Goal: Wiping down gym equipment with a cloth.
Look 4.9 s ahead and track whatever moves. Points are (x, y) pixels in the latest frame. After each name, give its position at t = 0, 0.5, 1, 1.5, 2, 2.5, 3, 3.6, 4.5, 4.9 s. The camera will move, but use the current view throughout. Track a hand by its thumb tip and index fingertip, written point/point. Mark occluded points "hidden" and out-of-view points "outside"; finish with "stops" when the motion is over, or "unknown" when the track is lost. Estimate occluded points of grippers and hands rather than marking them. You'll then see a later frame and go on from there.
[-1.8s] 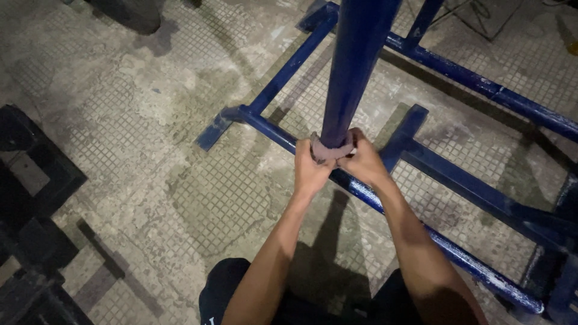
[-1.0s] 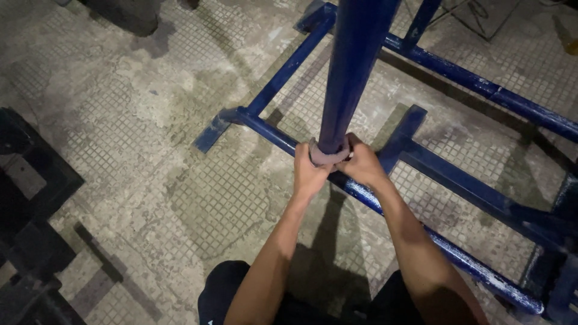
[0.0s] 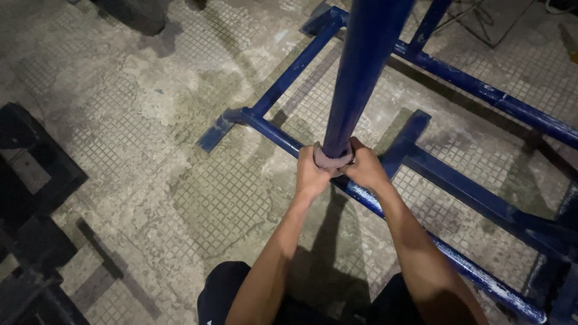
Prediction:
grey-brown cleaning cloth: (332, 162) (326, 170) (326, 170) (314, 168) (296, 165) (285, 173) (293, 149) (296, 148) (299, 154) (274, 139)
left hand: (339, 167)/(322, 153) (336, 169)/(322, 164) (336, 171)/(314, 157) (314, 168)/(310, 159) (288, 162)/(279, 158) (282, 160)/(280, 156) (284, 151)/(287, 128) (289, 155)/(300, 145) (291, 168)/(303, 157) (266, 152)/(274, 140)
right hand: (337, 166)/(343, 143) (329, 175)/(329, 158) (330, 175)/(335, 155) (315, 187)/(319, 192) (298, 176)/(297, 171) (285, 165)/(298, 161) (286, 157)/(301, 143) (275, 149)/(283, 138) (279, 169)/(296, 156) (263, 159)/(271, 139)

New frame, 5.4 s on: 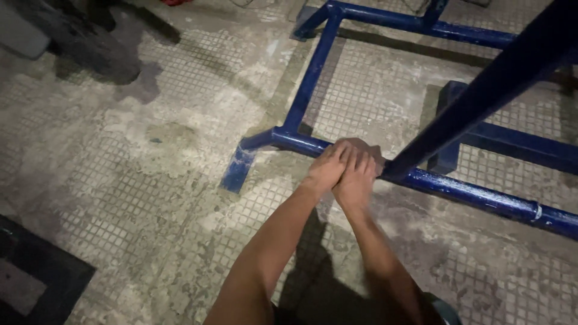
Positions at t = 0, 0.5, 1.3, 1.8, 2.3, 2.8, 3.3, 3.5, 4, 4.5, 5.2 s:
grey-brown cleaning cloth: (359, 151) (339, 145) (334, 143) (352, 145) (331, 141) (339, 144) (325, 141) (319, 138) (310, 140) (308, 135) (293, 132)
left hand: (343, 168)/(351, 150) (327, 163)/(331, 142) (327, 162)/(332, 145) (338, 164)/(344, 142) (325, 162)/(329, 140) (332, 163)/(337, 145) (318, 160)/(321, 144) (312, 159)/(312, 141) (303, 166)/(303, 141) (306, 167)/(298, 135) (302, 168)/(285, 135)
right hand: (337, 175)/(353, 147) (334, 170)/(340, 142) (332, 172)/(338, 145) (341, 168)/(354, 141) (334, 170)/(334, 141) (339, 172)/(342, 147) (325, 167)/(325, 137) (321, 173)/(320, 140) (314, 168)/(311, 142) (332, 168)/(310, 135) (312, 173)/(295, 139)

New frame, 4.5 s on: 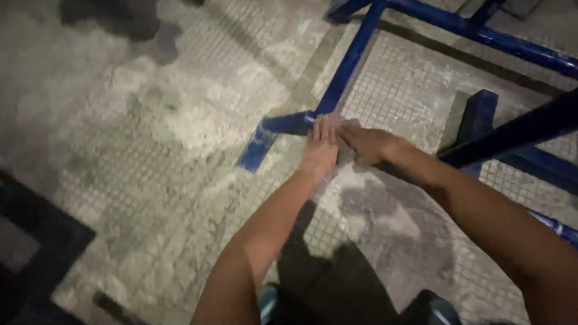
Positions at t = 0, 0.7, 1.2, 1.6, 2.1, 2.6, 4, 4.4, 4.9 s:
grey-brown cleaning cloth: (338, 125) (324, 119) (319, 120) (323, 116) (322, 109) (316, 111) (295, 100) (287, 106) (281, 111)
left hand: (331, 157)/(328, 124) (327, 158)/(315, 122) (322, 143)/(306, 116) (314, 119)/(306, 103) (312, 102)/(303, 92) (302, 103)/(293, 100) (302, 113)/(300, 102) (291, 115)/(285, 106) (289, 120)/(280, 109)
right hand: (358, 162)/(339, 125) (337, 165)/(326, 128) (330, 143)/(323, 117) (329, 109)/(321, 95) (327, 85)/(323, 89) (329, 102)/(325, 85) (305, 107)/(302, 91) (291, 116)/(286, 109) (291, 124)/(290, 121)

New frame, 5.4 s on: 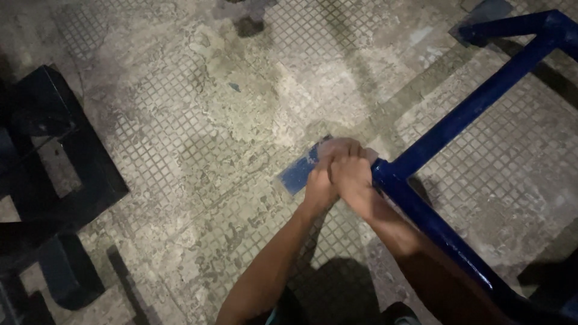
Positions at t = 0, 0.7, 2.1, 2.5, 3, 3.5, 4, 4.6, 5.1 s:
grey-brown cleaning cloth: (338, 149) (329, 149) (289, 176) (312, 162) (309, 178) (421, 162) (427, 158) (431, 156) (439, 147)
left hand: (344, 170)/(333, 150) (324, 163)/(321, 147) (295, 197)/(292, 178) (315, 186)/(315, 166) (309, 186)/(306, 175) (410, 179)/(419, 162) (404, 187)/(416, 156) (416, 182)/(435, 160) (408, 176)/(420, 142)
right hand: (338, 168)/(339, 152) (329, 165)/(326, 148) (306, 198)/(297, 183) (320, 181)/(316, 165) (315, 183)/(307, 170) (418, 190)/(422, 172) (428, 180)/(435, 152) (420, 190)/(436, 161) (429, 174)/(437, 144)

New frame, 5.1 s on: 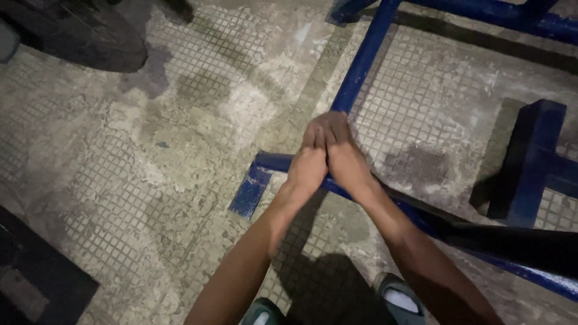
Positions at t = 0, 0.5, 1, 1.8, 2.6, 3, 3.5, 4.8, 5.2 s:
grey-brown cleaning cloth: (330, 124) (326, 121) (335, 118) (336, 102) (352, 75) (347, 87) (356, 88) (362, 56) (363, 58)
left hand: (323, 158)/(318, 126) (323, 153)/(310, 124) (327, 152)/(327, 124) (330, 138)/(327, 121) (361, 90)/(367, 90) (341, 124)/(355, 95) (351, 116)/(363, 85) (349, 83)/(363, 50) (350, 79)/(355, 51)
right hand: (329, 151)/(321, 124) (320, 143)/(314, 120) (332, 145)/(330, 119) (330, 111)/(323, 104) (343, 69)/(349, 58) (327, 111)/(331, 82) (351, 121)/(353, 93) (357, 85)/(368, 60) (359, 83)/(360, 55)

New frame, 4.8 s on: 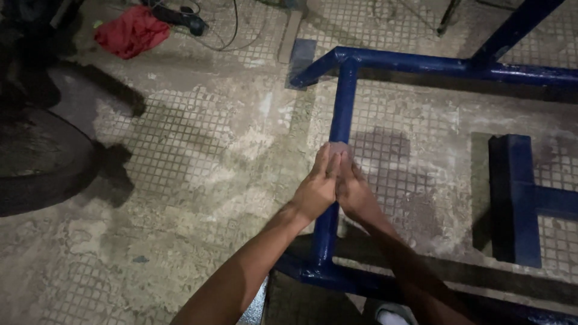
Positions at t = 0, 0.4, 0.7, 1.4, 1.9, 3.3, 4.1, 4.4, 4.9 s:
grey-brown cleaning cloth: (338, 152) (337, 145) (334, 157) (336, 167) (343, 162) (340, 142) (344, 117) (348, 122) (344, 113)
left hand: (332, 180)/(339, 151) (329, 167)/(327, 139) (327, 171)/(330, 137) (330, 180)/(335, 158) (331, 176)/(331, 159) (329, 159)/(330, 136) (333, 134)/(338, 115) (340, 140)/(355, 124) (337, 131)/(346, 113)
right hand: (340, 178)/(345, 152) (339, 171)/(334, 144) (341, 172)/(339, 146) (342, 185)/(338, 161) (340, 181)/(347, 158) (344, 161)/(335, 136) (346, 136)/(344, 109) (349, 150)/(354, 122) (344, 134)/(347, 113)

